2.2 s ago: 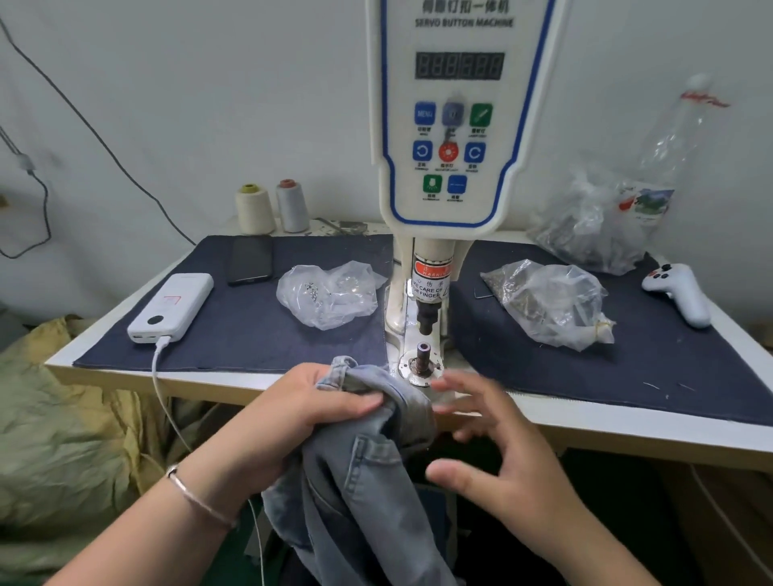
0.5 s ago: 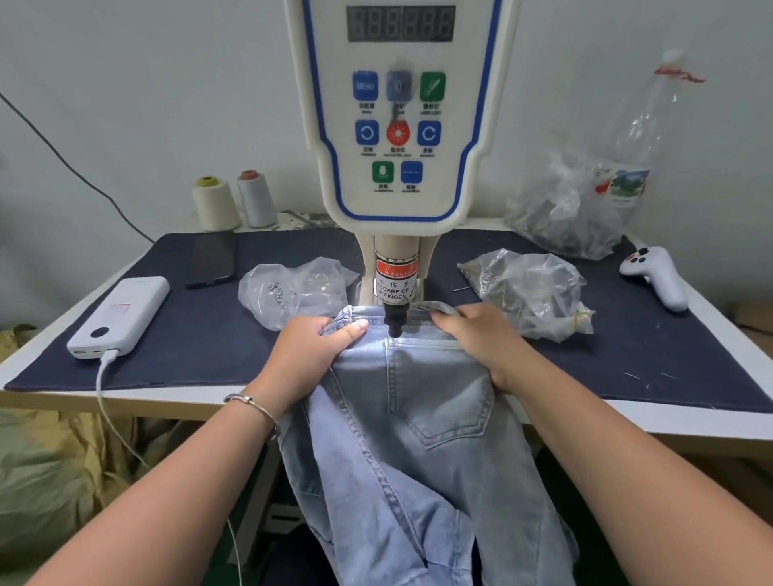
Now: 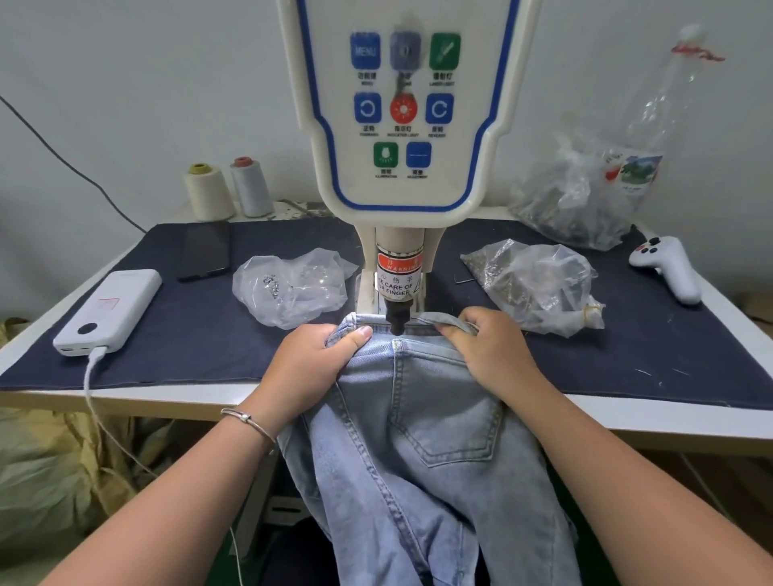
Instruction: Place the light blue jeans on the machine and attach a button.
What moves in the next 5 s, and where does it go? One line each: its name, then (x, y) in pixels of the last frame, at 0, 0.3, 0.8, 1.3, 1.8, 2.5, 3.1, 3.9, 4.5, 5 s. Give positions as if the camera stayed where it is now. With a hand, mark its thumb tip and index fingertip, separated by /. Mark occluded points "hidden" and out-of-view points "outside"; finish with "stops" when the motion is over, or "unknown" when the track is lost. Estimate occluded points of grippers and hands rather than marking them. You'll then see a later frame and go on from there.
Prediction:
light blue jeans: (420, 449) (419, 454) (419, 456) (421, 456) (422, 456) (419, 469) (391, 504) outside (427, 569) (382, 527)
left hand: (365, 327)/(325, 355) (363, 333)/(321, 357) (364, 336)/(329, 370) (365, 338)/(329, 371) (364, 339)/(329, 370) (368, 329)/(335, 369) (353, 373)/(298, 405) (386, 535)/(400, 564) (353, 497)/(387, 461) (363, 425)/(381, 421)
right hand: (436, 321)/(467, 344) (438, 330)/(464, 344) (441, 338)/(460, 344) (442, 337)/(459, 346) (443, 339)/(460, 348) (439, 331)/(465, 354) (424, 399)/(402, 402) (471, 582)/(422, 517) (398, 418)/(369, 419) (388, 396)/(421, 403)

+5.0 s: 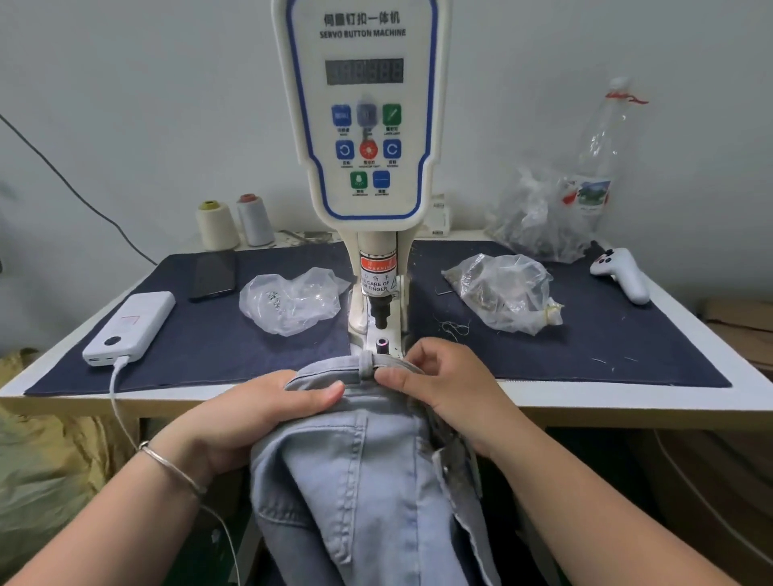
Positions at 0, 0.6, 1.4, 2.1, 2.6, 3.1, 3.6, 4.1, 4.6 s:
light blue jeans: (368, 477) (327, 436) (321, 438) (321, 437) (320, 438) (318, 439) (315, 443) (317, 445) (323, 451)
small brass button cap: hidden hidden hidden hidden hidden hidden (468, 306) (450, 327) (387, 327)
left hand: (350, 389)/(367, 396) (320, 330)/(315, 357) (321, 342)/(319, 364) stops
right hand: (371, 371)/(400, 381) (495, 297)/(491, 302) (503, 301)/(502, 296) (510, 300)/(507, 302) (511, 309)/(511, 314) (517, 305)/(512, 309) (474, 313)/(466, 306) (455, 329)/(451, 326) (386, 334)/(384, 323)

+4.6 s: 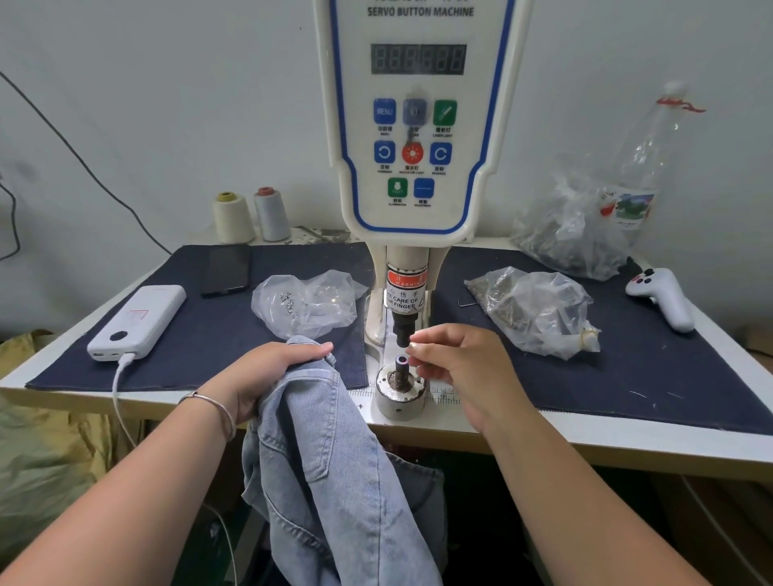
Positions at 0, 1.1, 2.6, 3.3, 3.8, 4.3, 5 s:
light blue jeans: (332, 471) (334, 470) (333, 470) (334, 472) (332, 473) (331, 470) (320, 460)
left hand: (335, 353)/(330, 375) (335, 352)/(332, 374) (334, 351)/(331, 374) (334, 352)/(331, 374) (334, 352)/(330, 375) (335, 348)/(333, 369) (322, 348)/(331, 356)
right hand: (408, 351)/(407, 340) (407, 356)/(410, 345) (406, 356)/(412, 348) (406, 356)/(414, 348) (405, 356)/(413, 347) (406, 384)/(404, 374) (304, 308)/(300, 298)

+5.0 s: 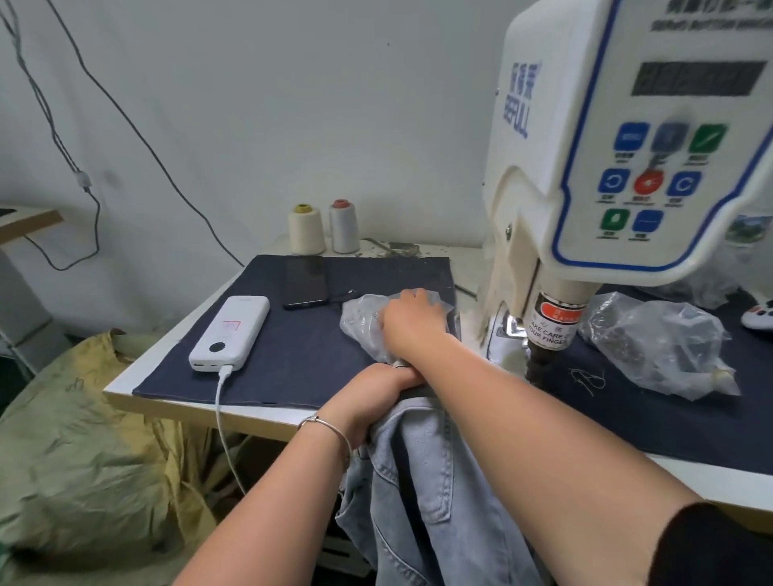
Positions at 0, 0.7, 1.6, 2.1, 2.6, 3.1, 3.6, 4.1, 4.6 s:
light blue jeans: (429, 495) (427, 495) (427, 496) (425, 496) (430, 509) (444, 510) (442, 506) (445, 507) (472, 562)
small silver tack: hidden hidden hidden hidden hidden (555, 385) (534, 389) (531, 391) (544, 400)
left hand: (425, 373)/(434, 382) (423, 365)/(431, 378) (421, 374)/(428, 381) (424, 376)/(433, 382) (445, 394)/(449, 413) (444, 379)/(436, 396) (442, 377)/(434, 396) (444, 376)/(436, 395) (486, 519)/(479, 497)
right hand: (395, 327)/(386, 315) (381, 321)/(376, 310) (386, 317)/(382, 313) (395, 304)/(392, 300) (465, 457)/(470, 458) (551, 388)/(554, 393) (524, 384)/(544, 389) (527, 386)/(527, 386) (572, 491)/(574, 475)

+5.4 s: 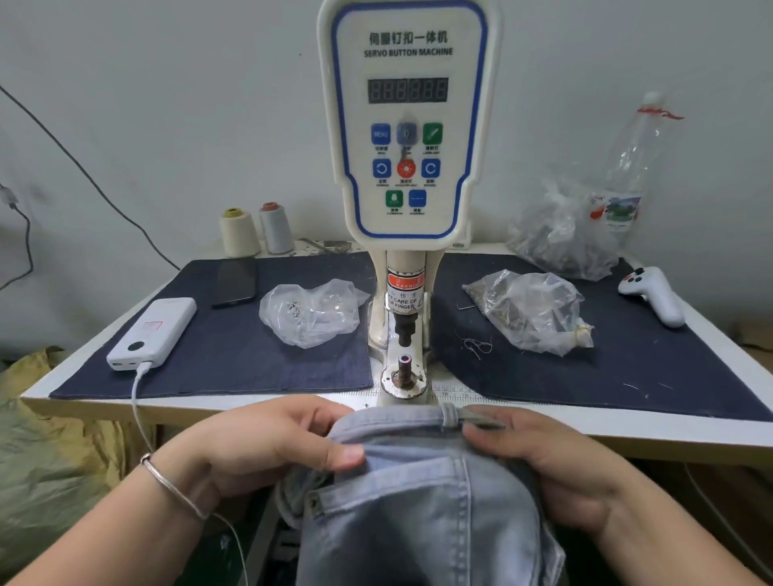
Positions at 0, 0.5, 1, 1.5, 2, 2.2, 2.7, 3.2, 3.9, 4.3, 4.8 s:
light blue jeans: (417, 501) (429, 462) (416, 455) (409, 459) (411, 460) (409, 466) (412, 465) (412, 465) (411, 465) (412, 471) (404, 474)
left hand: (366, 465)/(385, 461) (362, 347)/(378, 365) (354, 332)/(339, 363) (371, 347)/(324, 373) (361, 351)/(330, 379) (358, 357)/(333, 382) (353, 360)/(334, 381) (353, 358)/(335, 381) (353, 358)/(336, 381) (361, 351)/(342, 376) (376, 351)/(374, 364)
right hand: (453, 447)/(419, 435) (431, 333)/(430, 354) (418, 324)/(443, 341) (413, 329)/(431, 351) (422, 332)/(435, 353) (427, 334)/(439, 358) (440, 334)/(442, 336) (441, 333)/(443, 336) (442, 333)/(443, 339) (442, 329)/(445, 355) (430, 345)/(424, 358)

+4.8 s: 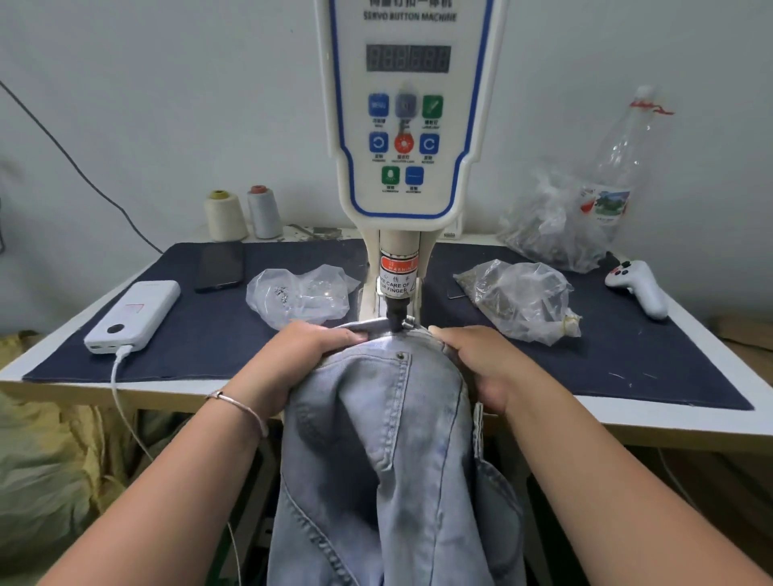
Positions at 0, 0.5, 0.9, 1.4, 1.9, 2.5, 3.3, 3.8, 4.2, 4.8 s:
light blue jeans: (393, 459) (378, 500) (361, 557) (451, 530) (483, 520) outside outside outside outside outside
small brass button cap: (400, 356) (355, 455) (231, 482) (142, 430) (136, 438) hidden hidden hidden hidden hidden
left hand: (367, 336)/(365, 350) (358, 420)/(382, 378) (331, 432)/(355, 448) (261, 329)/(289, 348) (260, 315)/(331, 291) (245, 420)/(361, 371) (477, 535)/(528, 497) (450, 508)/(491, 487) (427, 489)/(451, 464) (420, 471)/(446, 472)
right hand: (422, 331)/(416, 344) (370, 384)/(381, 392) (430, 544)/(403, 495) (577, 388)/(538, 345) (598, 295)/(531, 271) outside/(646, 360) outside/(520, 509) outside/(510, 502) (506, 519)/(482, 519) (492, 462)/(463, 456)

